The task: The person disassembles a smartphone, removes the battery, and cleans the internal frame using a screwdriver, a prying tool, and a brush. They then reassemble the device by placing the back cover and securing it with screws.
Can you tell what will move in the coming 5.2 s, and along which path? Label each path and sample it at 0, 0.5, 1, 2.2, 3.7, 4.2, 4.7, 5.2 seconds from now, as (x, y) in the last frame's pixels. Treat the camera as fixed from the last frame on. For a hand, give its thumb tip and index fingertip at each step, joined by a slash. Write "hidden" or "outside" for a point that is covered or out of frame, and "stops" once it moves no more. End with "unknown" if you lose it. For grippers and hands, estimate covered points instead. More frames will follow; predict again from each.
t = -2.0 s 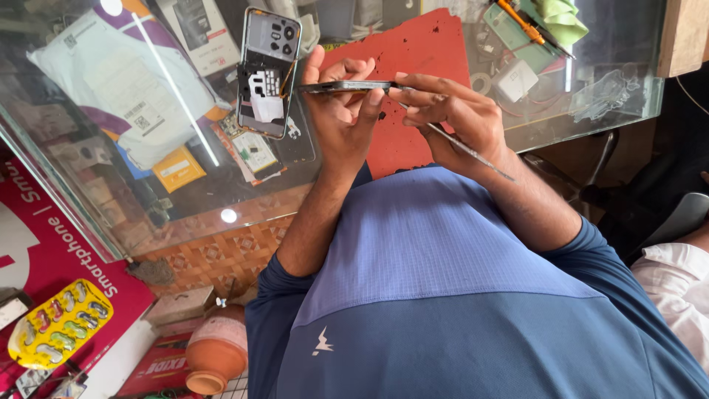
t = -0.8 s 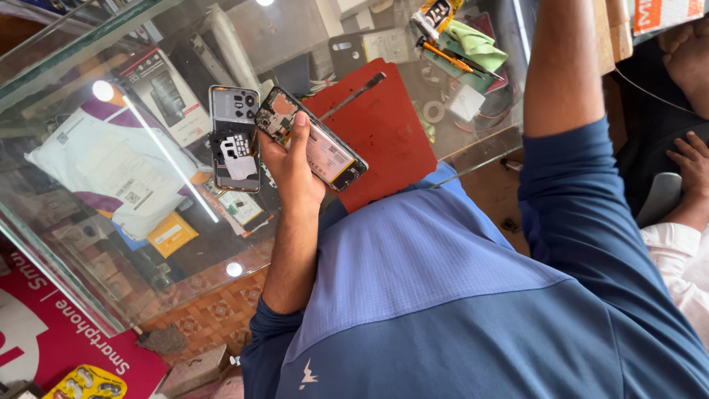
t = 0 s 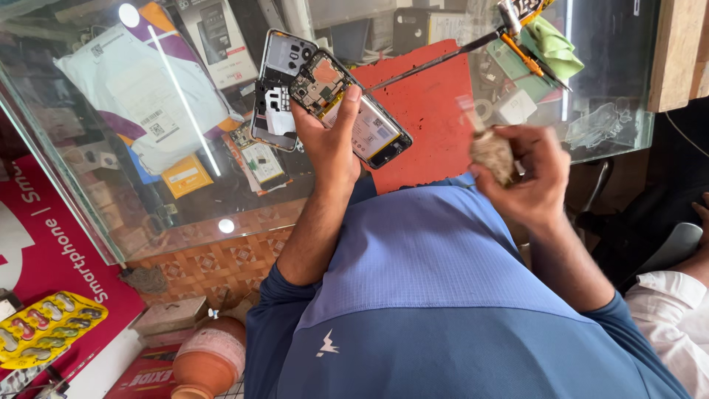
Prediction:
smartphone frame: (350, 109) (343, 111) (345, 111) (348, 112) (359, 103) (362, 99) stops
metal prying tool: (432, 63) (432, 63) (432, 63) (432, 63) (432, 63) (432, 63) (458, 96) (462, 107)
small grimy squeeze bottle: (492, 153) (426, 158) (416, 152) (414, 143) (686, 54) (622, 32) stops
white and yellow phone battery: (367, 125) (363, 127) (366, 126) (369, 128) (378, 120) (379, 115) stops
left hand: (350, 94)/(318, 72) (349, 95)/(313, 78) (347, 100)/(313, 81) (352, 102)/(318, 81) (369, 93)/(335, 78) (368, 89)/(341, 75) (382, 94)/(350, 74) (382, 93)/(353, 75)
right hand: (474, 162)/(504, 128) (422, 161)/(433, 128) (418, 159)/(425, 121) (428, 155)/(420, 122) (656, 26)/outside (494, 106)/(529, 58) (422, 94)/(417, 89) (422, 97)/(418, 92)

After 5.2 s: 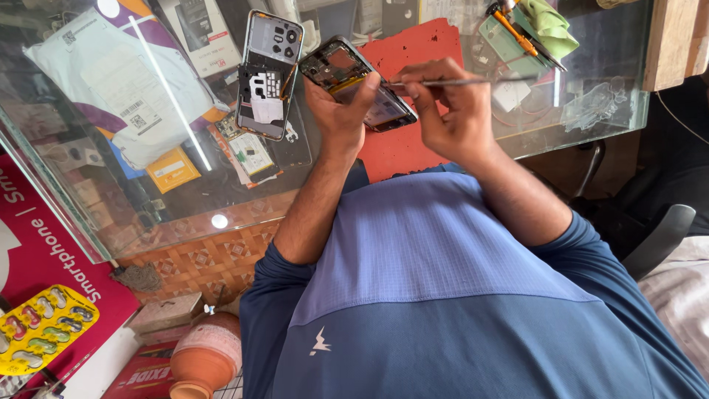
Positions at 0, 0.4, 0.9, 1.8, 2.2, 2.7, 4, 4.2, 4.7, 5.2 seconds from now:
metal prying tool: (456, 81) (440, 119) (467, 64) (449, 102) (453, 117) (454, 115) (463, 77) (455, 88) (397, 133) (385, 143)
right hand: (415, 80)/(410, 75) (405, 100)/(405, 97) (414, 80)/(409, 81) (416, 98)/(409, 93) (413, 104)/(410, 97) (415, 103)/(412, 95) (413, 90)/(408, 86) (419, 93)/(411, 87) (409, 136)/(394, 77) (398, 140)/(387, 86)

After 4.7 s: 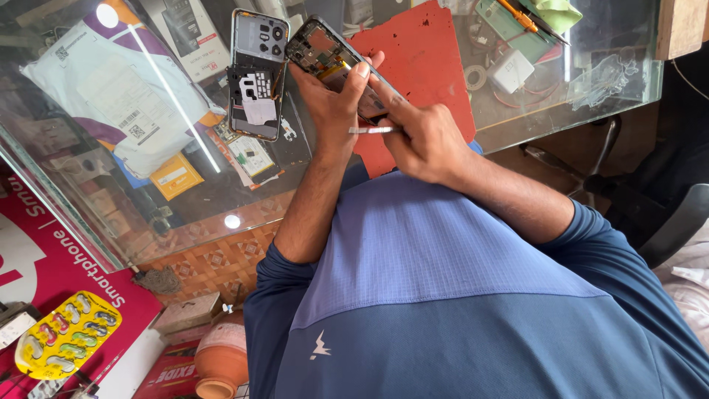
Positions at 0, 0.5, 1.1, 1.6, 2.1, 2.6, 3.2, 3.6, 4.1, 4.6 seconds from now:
smartphone frame: (341, 70) (344, 72) (345, 72) (346, 71) (344, 68) (349, 78) (363, 82) (389, 62) (403, 50) (446, 35)
metal prying tool: (382, 130) (372, 140) (403, 150) (388, 138) (367, 145) (451, 48) (477, 47) stops
white and yellow phone battery: (357, 89) (355, 90) (363, 94) (363, 93) (354, 86) (361, 99) (366, 118) (358, 93) (361, 77) (310, 95)
left hand: (361, 67)/(323, 46) (357, 65)/(322, 47) (357, 65)/(319, 45) (359, 65)/(323, 45) (359, 62)/(321, 45) (361, 76)/(325, 44) (363, 99)/(354, 46) (332, 94)/(345, 48) (358, 90)/(355, 82) (301, 102)/(306, 78)
right hand: (398, 131)/(375, 72) (387, 136)/(371, 81) (415, 150)/(394, 101) (404, 140)/(381, 85) (380, 127)/(367, 76) (456, 65)/(470, 35) (399, 103)/(401, 104) (417, 80)/(410, 79) (434, 69)/(423, 70) (479, 40)/(457, 57)

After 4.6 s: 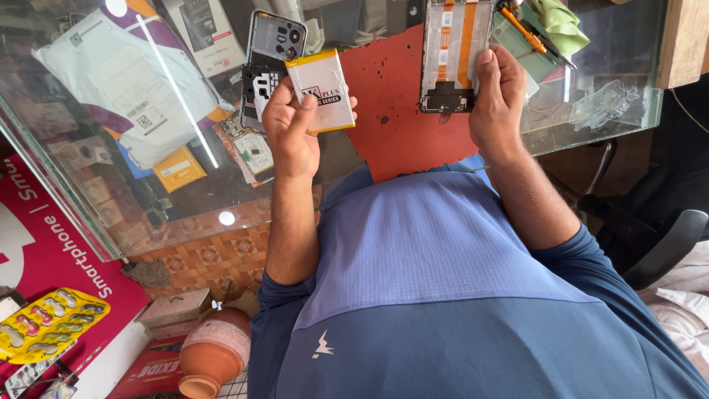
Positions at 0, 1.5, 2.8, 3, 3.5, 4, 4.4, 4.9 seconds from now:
smartphone frame: (456, 44) (370, 102) (384, 100) (371, 92) (325, 78) (343, 87) (350, 88) (383, 54)
white and yellow phone battery: (321, 92) (194, 136) stops
left hand: (312, 99)/(318, 75) (315, 123)/(381, 78) (350, 103)/(385, 95) (339, 100)/(381, 68) (289, 96)/(316, 40) (335, 105)/(333, 36) (341, 106)/(339, 41) (331, 94)/(329, 68)
right hand: (488, 51)/(466, 66) (412, 115)/(399, 86) (399, 104)/(390, 95) (396, 117)/(395, 111) (374, 164)/(386, 105) (383, 155)/(383, 123) (390, 153)/(389, 124) (435, 86)/(427, 85)

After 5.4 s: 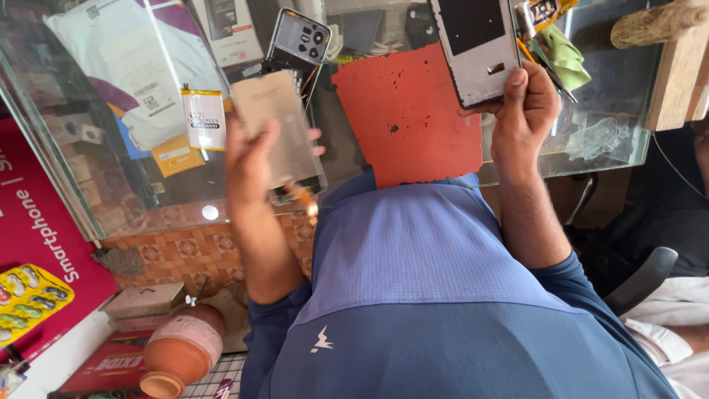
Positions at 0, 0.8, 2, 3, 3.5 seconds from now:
smartphone frame: (479, 39) (399, 88) (396, 89) (387, 95) (388, 94)
small grimy squeeze bottle: (648, 25) (648, 25) (648, 25) (533, 59) (476, 76)
phone display panel with flex cable: (279, 133) (166, 152) stops
left hand: (272, 125)/(264, 95) (302, 112)/(239, 71) (409, 74)/(373, 28) (389, 76)/(382, 30) (389, 77)/(384, 30)
right hand: (521, 73)/(499, 70) (427, 127)/(423, 96) (407, 155)/(425, 100) (623, 33)/(677, 25) (452, 93)/(470, 51)

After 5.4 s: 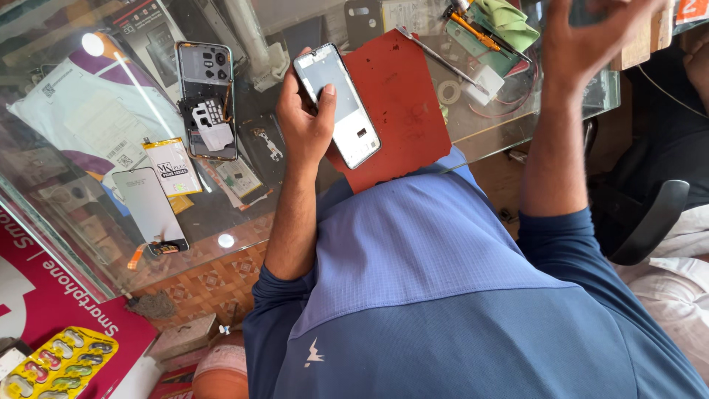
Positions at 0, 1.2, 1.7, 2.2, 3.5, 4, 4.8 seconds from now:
left hand: (329, 88)/(308, 53) (332, 91)/(320, 53) stops
right hand: outside (575, 13)/(587, 5) unknown

